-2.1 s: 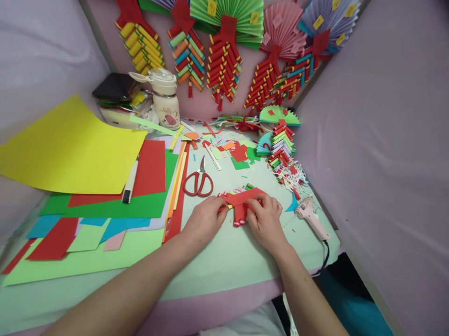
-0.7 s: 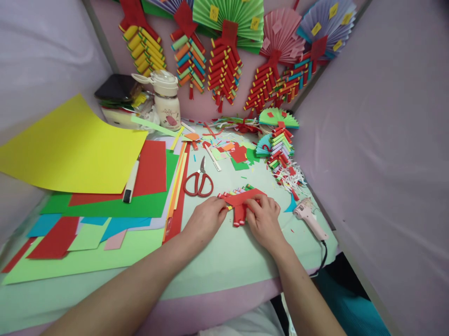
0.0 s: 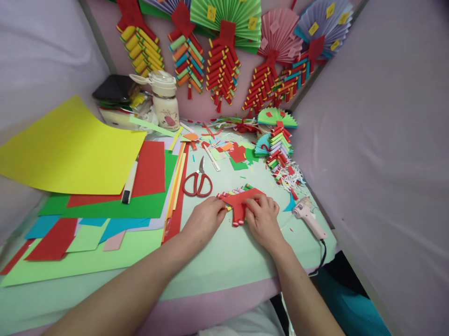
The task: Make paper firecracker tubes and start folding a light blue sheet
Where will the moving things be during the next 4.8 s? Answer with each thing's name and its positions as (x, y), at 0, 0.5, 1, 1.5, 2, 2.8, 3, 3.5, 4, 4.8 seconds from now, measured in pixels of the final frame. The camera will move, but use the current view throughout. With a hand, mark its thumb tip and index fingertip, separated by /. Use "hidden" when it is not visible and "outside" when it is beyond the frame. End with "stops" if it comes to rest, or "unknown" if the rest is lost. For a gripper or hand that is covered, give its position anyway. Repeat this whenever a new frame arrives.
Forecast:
left hand: (223, 209)/(227, 213) (223, 209)/(226, 213) (224, 210)/(224, 210) (224, 207)/(222, 205) (223, 205)/(222, 204) (222, 205)/(222, 205) (223, 205)/(223, 205) (236, 210)/(235, 211) (232, 212)/(229, 218) (235, 206)/(234, 212)
right hand: (248, 208)/(243, 204) (248, 208)/(243, 204) (257, 206)/(256, 201) (276, 198)/(273, 205) (303, 175)/(297, 174) (300, 157)/(300, 166) (305, 154)/(301, 163) (252, 213)/(252, 224) (247, 222)/(245, 217) (251, 214)/(246, 212)

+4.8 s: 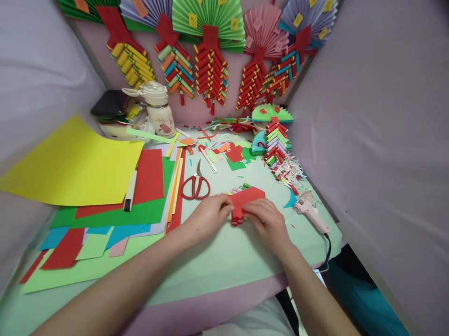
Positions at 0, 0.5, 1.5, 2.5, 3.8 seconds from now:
left hand: (231, 206)/(230, 213) (232, 201)/(233, 205) (223, 200)/(234, 200) (226, 202)/(236, 203) (226, 203)/(238, 203)
right hand: (247, 213)/(242, 212) (245, 201)/(238, 201) (242, 207)/(240, 208) (247, 208)/(241, 205) (244, 210)/(238, 207)

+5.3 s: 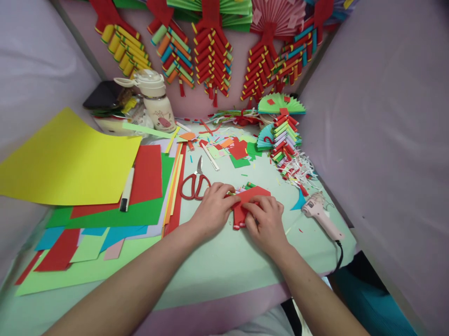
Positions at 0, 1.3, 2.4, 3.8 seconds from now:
left hand: (230, 203)/(242, 201) (231, 204)/(242, 203) (229, 207)/(243, 211) (243, 240)/(241, 191)
right hand: (249, 211)/(242, 208) (248, 212)/(243, 211) (245, 212)/(243, 214) (267, 202)/(267, 192)

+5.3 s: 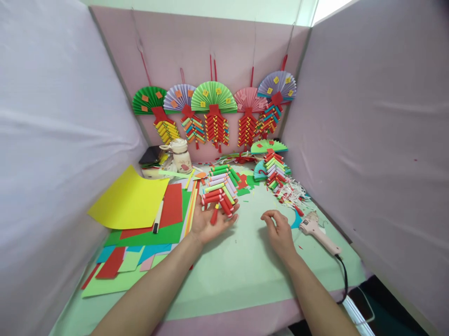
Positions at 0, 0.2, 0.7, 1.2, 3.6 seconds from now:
red-backed paper firecracker ornament: (220, 189) (219, 189) (219, 191) (204, 184) (234, 180)
small red paper tassel: (214, 217) (213, 218) (213, 219) (203, 208) hidden
left hand: (203, 194)/(225, 193) (202, 195)/(227, 194) (202, 196)/(226, 194) (189, 190)/(206, 188) (208, 214)/(212, 212)
right hand: (265, 216)/(263, 220) (261, 220)/(258, 227) (253, 225)/(253, 224) (201, 249)/(212, 251) unknown

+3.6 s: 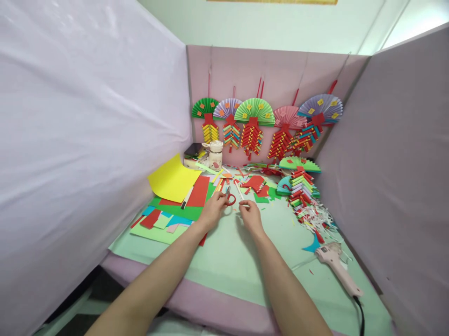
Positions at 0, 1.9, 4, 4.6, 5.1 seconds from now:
red-handled scissors: (229, 195) (230, 181) stops

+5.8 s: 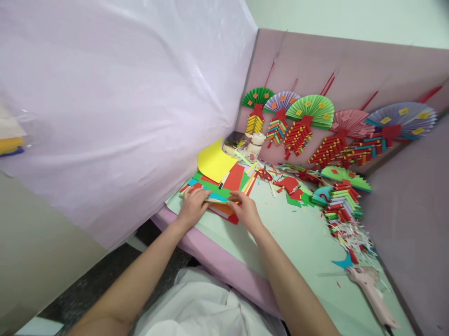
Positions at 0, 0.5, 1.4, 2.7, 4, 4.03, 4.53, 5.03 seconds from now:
light blue paper sheet: hidden hidden hidden (226, 201) (218, 199) (217, 199) (219, 196) (222, 198)
left hand: (210, 201)/(213, 194) (213, 192)/(213, 187) (213, 192)/(213, 188) (214, 193)/(217, 193) (214, 195)/(212, 195) (214, 195)/(212, 196) (219, 188)/(212, 194) (221, 186)/(216, 194)
right hand: (231, 202)/(230, 195) (227, 217)/(226, 216) (228, 214)/(226, 213) (236, 195)/(234, 195) (221, 198)/(223, 194) (219, 199)/(222, 195) (228, 188)/(226, 188) (228, 192)/(226, 186)

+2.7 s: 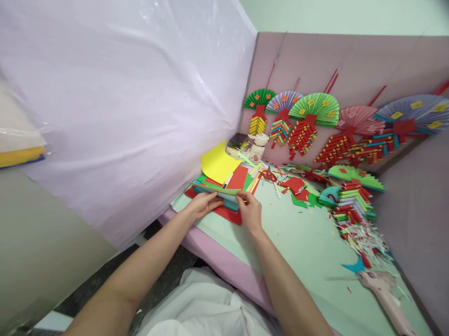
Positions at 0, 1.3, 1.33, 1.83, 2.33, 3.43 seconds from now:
light blue paper sheet: (229, 202) (221, 200) (220, 200) (222, 197) (225, 199) (214, 203)
left hand: (217, 194)/(220, 194) (217, 196)/(215, 196) (217, 196)/(215, 197) (222, 189)/(215, 195) (223, 187)/(219, 195) (218, 204)/(222, 211)
right hand: (238, 196)/(237, 195) (224, 199)/(226, 195) (222, 200)/(225, 195) (230, 189)/(229, 189) (231, 193)/(229, 186) (222, 204)/(221, 205)

